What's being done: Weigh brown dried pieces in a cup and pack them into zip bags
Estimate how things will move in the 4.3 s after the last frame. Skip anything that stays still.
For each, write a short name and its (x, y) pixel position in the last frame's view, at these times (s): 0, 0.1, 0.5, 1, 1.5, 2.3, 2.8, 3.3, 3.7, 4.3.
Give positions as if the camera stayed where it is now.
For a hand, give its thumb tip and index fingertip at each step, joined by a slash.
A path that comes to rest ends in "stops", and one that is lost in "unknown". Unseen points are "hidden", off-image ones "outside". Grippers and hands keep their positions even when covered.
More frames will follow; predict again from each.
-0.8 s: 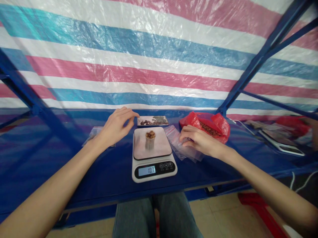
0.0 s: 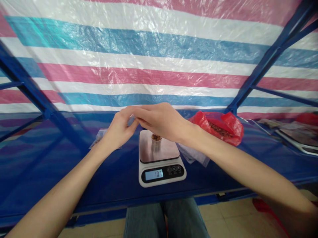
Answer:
small clear plastic cup: (157, 141) (157, 141) (157, 141) (157, 141) (156, 140) (141, 119) (135, 114) (197, 128) (195, 135) (195, 133)
clear zip bag: (132, 120) (132, 121) (133, 122) (136, 123) (141, 127) (137, 121) (135, 119) (134, 122) (134, 125) (150, 129)
left hand: (140, 118)/(146, 113) (136, 118)/(144, 114) (139, 123)/(146, 118) (140, 120)/(144, 119) (145, 127)/(147, 126) (147, 122)/(143, 122) (147, 122)/(142, 119) (139, 111)/(135, 109) (144, 110)/(138, 116) (152, 116)/(150, 121)
right hand: (143, 118)/(132, 121) (142, 126)/(134, 126) (144, 132)/(135, 130) (148, 131)/(141, 134) (152, 147)/(154, 139) (147, 117)/(144, 116) (138, 113)/(135, 112) (195, 131)/(200, 134) (192, 132)/(192, 133) (154, 114)/(157, 124)

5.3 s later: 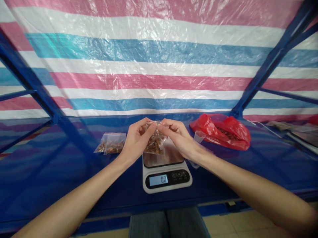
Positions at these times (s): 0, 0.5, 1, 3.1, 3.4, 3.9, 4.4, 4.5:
clear zip bag: (155, 139) (155, 138) (114, 117) (117, 145) stops
left hand: (159, 123)/(157, 129) (156, 122)/(157, 126) (122, 104)/(121, 110) (121, 125)/(127, 123) (121, 125)/(127, 123) (123, 127)/(129, 125) (122, 124)/(125, 126) (122, 124)/(125, 126)
right hand: (156, 126)/(161, 134) (158, 125)/(160, 133) (188, 103)/(183, 111) (214, 122)/(209, 123) (213, 122)/(210, 126) (204, 121)/(201, 121) (197, 133)/(194, 135) (198, 133)/(194, 135)

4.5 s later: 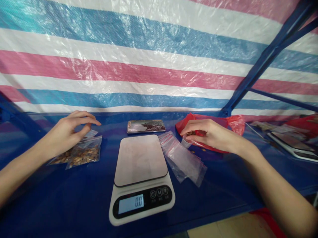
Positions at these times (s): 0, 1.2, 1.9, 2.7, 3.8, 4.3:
right hand: (186, 138)/(182, 140) (194, 135)/(188, 137) (193, 135)/(192, 140) (199, 138)/(194, 140) (199, 131)/(190, 131) (200, 129)/(189, 129)

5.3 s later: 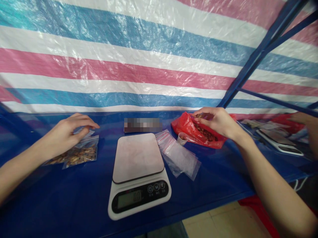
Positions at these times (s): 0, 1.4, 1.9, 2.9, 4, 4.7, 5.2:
left hand: (92, 127)/(98, 130) (94, 130)/(99, 132) (94, 130)/(98, 132) (95, 133)/(102, 133) stops
right hand: (194, 119)/(193, 118) (184, 139)/(181, 136) (193, 152)/(191, 152) (197, 131)/(191, 127) (190, 121)/(192, 121) (190, 118)/(192, 119) (189, 122)/(191, 122)

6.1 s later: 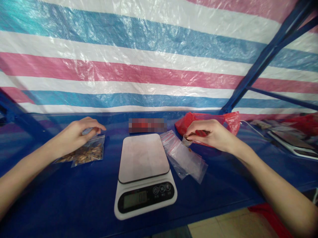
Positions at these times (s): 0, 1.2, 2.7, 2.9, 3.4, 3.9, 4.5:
right hand: (187, 139)/(188, 139) (185, 136)/(187, 138) (187, 150)/(189, 149) (190, 146)/(191, 145) (196, 122)/(195, 123) (199, 133)/(192, 131) (199, 123)/(199, 126)

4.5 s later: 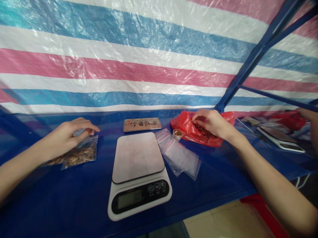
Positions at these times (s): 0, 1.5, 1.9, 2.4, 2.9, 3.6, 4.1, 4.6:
left hand: (95, 132)/(100, 134) (88, 129)/(93, 129) (88, 129)/(94, 129) stops
right hand: (194, 121)/(194, 123) (180, 129)/(179, 130) (181, 136)/(182, 136) (179, 128)/(176, 130) (176, 127)/(173, 132) (174, 130)/(174, 133) (179, 124)/(179, 125) (179, 135)/(177, 133)

